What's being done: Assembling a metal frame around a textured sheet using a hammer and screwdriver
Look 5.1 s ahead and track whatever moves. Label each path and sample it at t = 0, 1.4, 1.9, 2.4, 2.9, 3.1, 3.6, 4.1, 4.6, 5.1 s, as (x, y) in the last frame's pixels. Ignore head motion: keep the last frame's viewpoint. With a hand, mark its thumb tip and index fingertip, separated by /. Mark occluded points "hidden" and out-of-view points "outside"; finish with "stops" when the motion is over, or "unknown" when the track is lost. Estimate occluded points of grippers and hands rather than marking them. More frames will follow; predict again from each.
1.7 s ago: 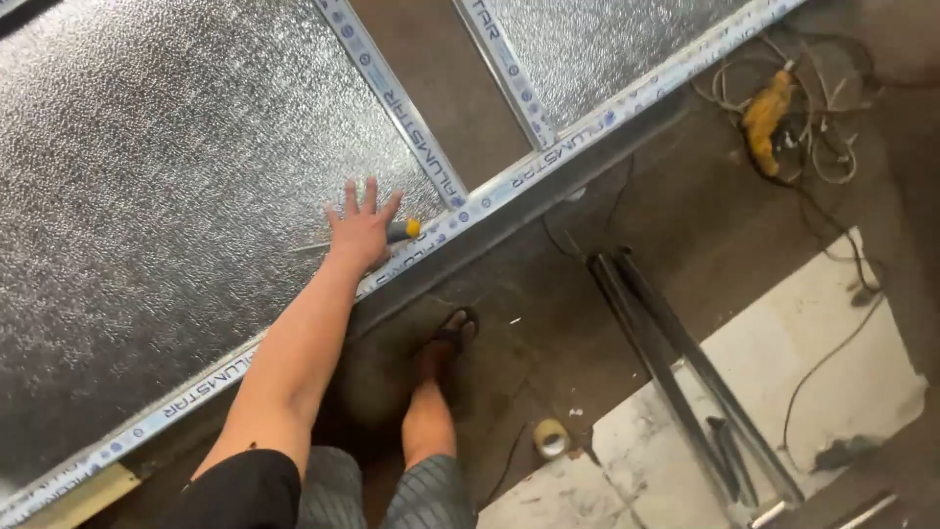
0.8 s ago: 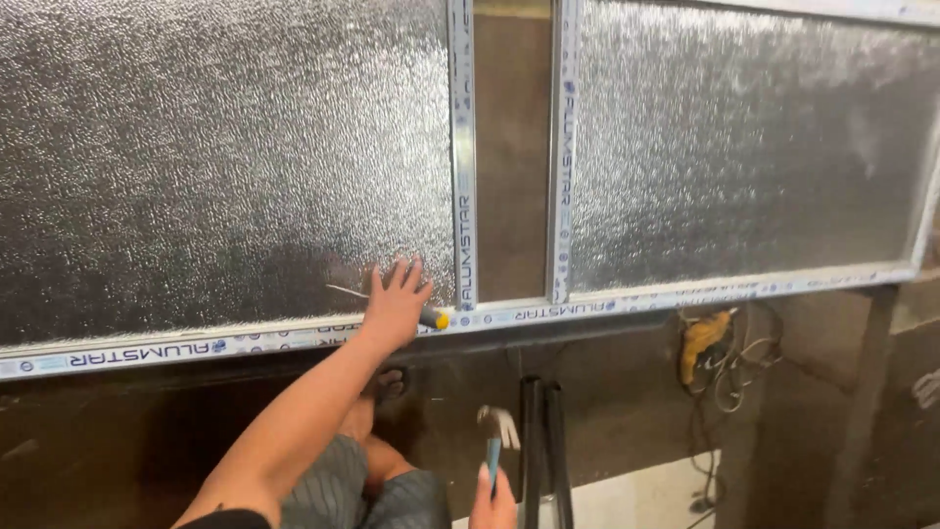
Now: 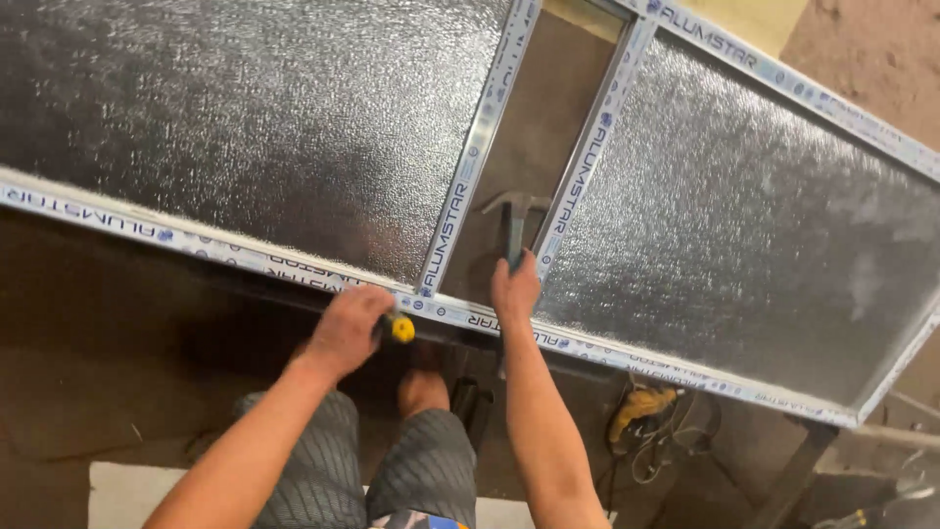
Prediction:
yellow and gray screwdriver: (391, 317) (482, 289) (462, 257) (439, 247) (436, 249) (435, 248) (445, 253) (435, 253) stops
claw hammer with blue handle: (514, 257) (498, 309) stops
left hand: (375, 321)/(393, 305) (417, 285)/(406, 221) (435, 290)/(429, 231) (434, 286)/(432, 234) (417, 279)/(425, 233) (420, 285)/(422, 232) (415, 277)/(418, 233) (421, 269)/(423, 234) (418, 270)/(420, 237) (411, 273)/(417, 236)
right hand: (501, 260)/(521, 249) (479, 314)/(504, 308) (459, 274)/(482, 278) (437, 262)/(452, 263) (437, 263)/(448, 265) (435, 261)/(448, 263) (437, 275)/(455, 271) (434, 274)/(453, 270) (437, 279)/(455, 278) (430, 282)/(450, 278)

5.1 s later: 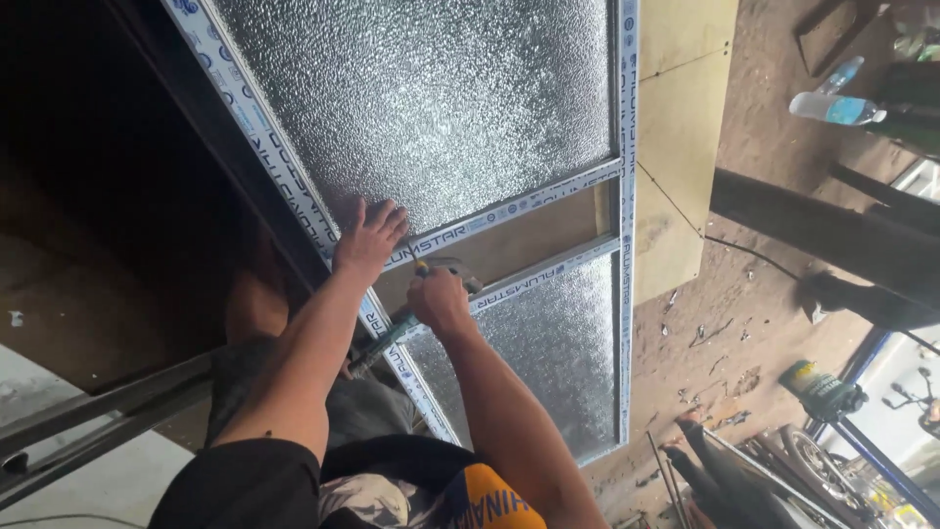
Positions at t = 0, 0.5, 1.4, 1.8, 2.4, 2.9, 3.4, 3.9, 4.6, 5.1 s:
yellow and gray screwdriver: (420, 269) (420, 270) (419, 268) (415, 271) (413, 273) (409, 272) (408, 275) (407, 276) (400, 281) (399, 278)
left hand: (374, 250)/(402, 226) (377, 250)/(403, 226) (377, 246)/(406, 227) (375, 251)/(407, 226) (367, 272)/(398, 214) stops
right hand: (408, 286)/(414, 290) (414, 287)/(416, 286) (406, 287)/(414, 299) (407, 294)/(414, 299) (404, 288)/(408, 295) (404, 291)/(412, 300) (396, 291)/(403, 298) (401, 295)/(406, 299) (394, 295)/(401, 301) (392, 291)/(396, 302)

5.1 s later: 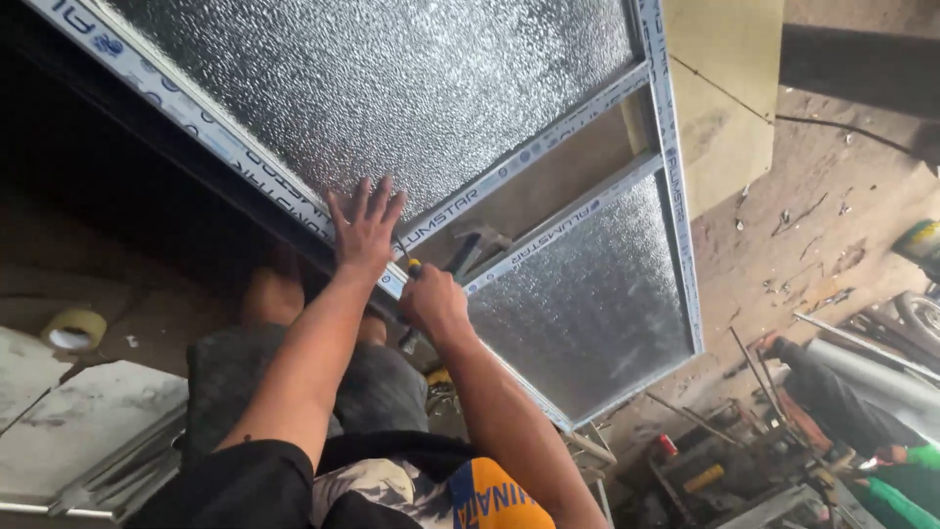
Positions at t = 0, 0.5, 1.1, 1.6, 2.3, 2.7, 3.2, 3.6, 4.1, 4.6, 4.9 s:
yellow and gray screwdriver: (414, 266) (416, 269) (409, 271) (403, 267) (404, 270) (406, 277) (405, 268) (470, 290) (493, 322) (530, 272) (617, 198)
left hand: (389, 256)/(403, 196) (377, 268)/(383, 204) (365, 273)/(377, 212) (364, 272)/(376, 210) (367, 272)/(379, 211) (367, 275)/(379, 214) (373, 270)/(379, 209) (378, 271)/(376, 213) (512, 206)/(527, 145) (585, 164)/(608, 71) (582, 154)/(600, 81)
right hand: (408, 283)/(418, 289) (418, 287)/(424, 286) (409, 291)/(415, 286) (404, 288)/(408, 286) (403, 288)/(409, 292) (406, 297)/(413, 299) (402, 289)/(404, 294) (457, 317)/(464, 305) (483, 345)/(484, 331) (519, 292)/(518, 282) (604, 211)/(609, 210)

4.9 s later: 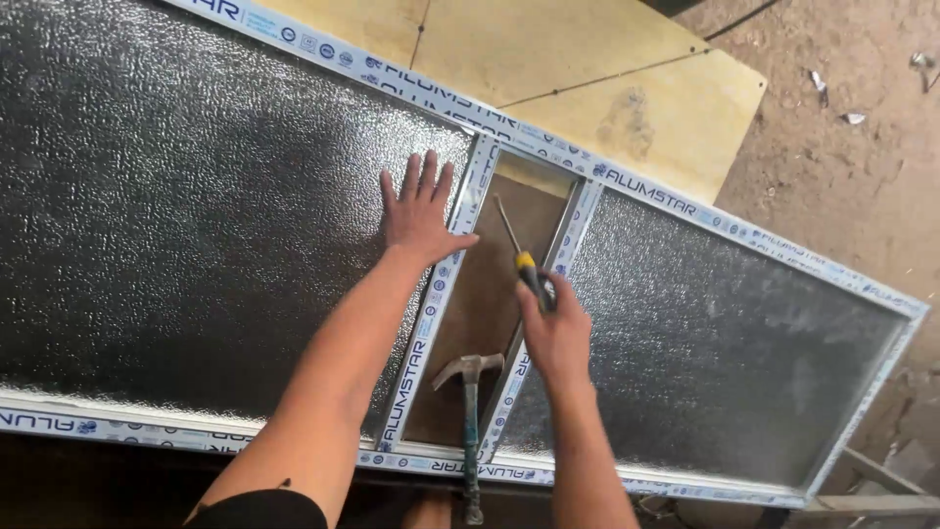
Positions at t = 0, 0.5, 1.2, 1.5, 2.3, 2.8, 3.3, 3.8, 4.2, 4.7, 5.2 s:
yellow and gray screwdriver: (524, 262) (489, 212) (477, 207) (475, 208) (476, 219) (470, 224) (462, 231) (478, 227) (467, 216) (467, 225) (481, 218)
left hand: (479, 236)/(448, 165) (478, 243)/(452, 171) (478, 247)/(453, 175) (476, 245)/(454, 175) (472, 257)/(437, 194) (472, 255)/(440, 194) (467, 255)/(442, 195) (473, 255)/(444, 194) (452, 254)/(443, 195) (469, 254)/(442, 194) (475, 255)/(442, 195)
right hand: (511, 288)/(532, 275) (496, 232)/(498, 227) (489, 221)/(493, 220) (482, 223)/(490, 224) (486, 240)/(494, 240) (474, 244)/(489, 248) (457, 252)/(470, 256) (482, 248)/(491, 243) (469, 244)/(471, 250) (472, 249)/(490, 250) (480, 241)/(491, 242)

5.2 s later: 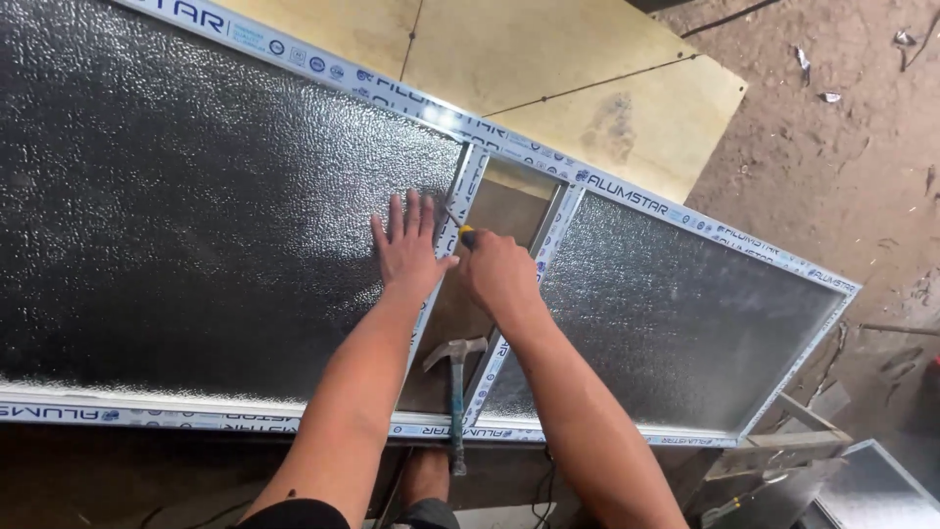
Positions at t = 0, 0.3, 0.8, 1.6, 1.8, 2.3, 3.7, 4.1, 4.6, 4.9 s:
yellow and gray screwdriver: (466, 232) (461, 231) (446, 237) (454, 429) (422, 456) (365, 438) (261, 417) stops
left hand: (458, 255)/(428, 197) (452, 255)/(430, 198) (439, 238)/(429, 192) (403, 383)/(397, 348) (406, 454)/(413, 423) (375, 440)/(370, 433) (289, 424)/(285, 407) stops
right hand: (465, 256)/(474, 253) (461, 256)/(468, 256) (435, 263)/(442, 264) (454, 461)/(465, 440) (439, 475)/(447, 455) (448, 410)/(463, 389) (438, 390)/(448, 393) stops

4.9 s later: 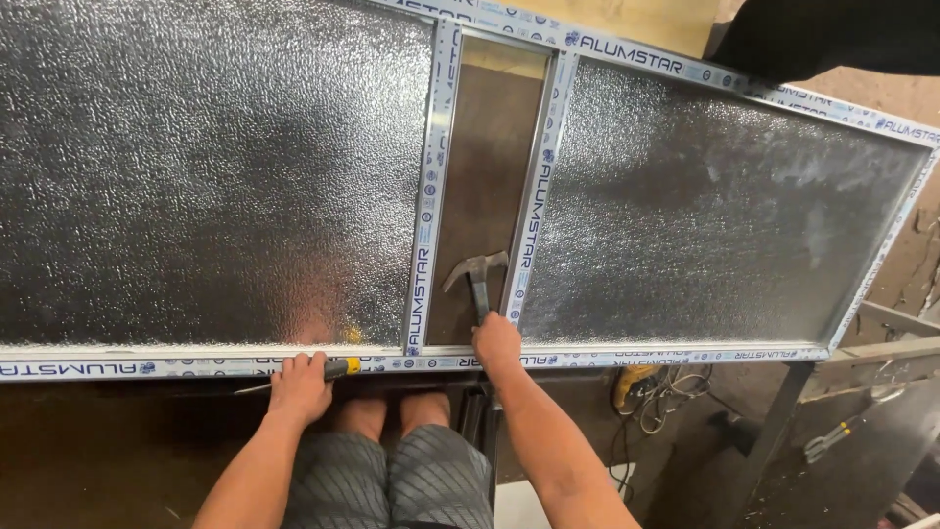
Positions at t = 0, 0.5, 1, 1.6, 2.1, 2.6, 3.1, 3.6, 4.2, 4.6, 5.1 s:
yellow and gray screwdriver: (304, 376) (304, 378) (304, 380) (304, 382) (323, 362) (492, 94) (498, 37) (482, 24) (478, 17) (470, 10) (475, 17)
claw hammer with blue handle: (486, 317) (484, 319) (484, 322) (487, 324) (488, 326) (550, 240) (578, 150) (565, 94) (584, 67) (551, 66) (587, 66)
left hand: (330, 379)/(322, 366) (329, 384)/(324, 366) (327, 388)/(323, 368) (325, 390)/(326, 373) (340, 376)/(346, 344) (538, 109)/(535, 80) (535, 36)/(528, 16) (514, 10)/(506, 9) outside/(506, 2) outside outside/(502, 8)
right hand: (475, 329)/(489, 332) (473, 331)/(488, 334) (475, 330)/(487, 335) (475, 331)/(490, 335) (478, 336)/(489, 341) (532, 250)/(532, 249) (564, 172)/(562, 168) (577, 103)/(553, 114) (596, 78)/(575, 89) (552, 81)/(542, 101) (594, 85)/(575, 98)

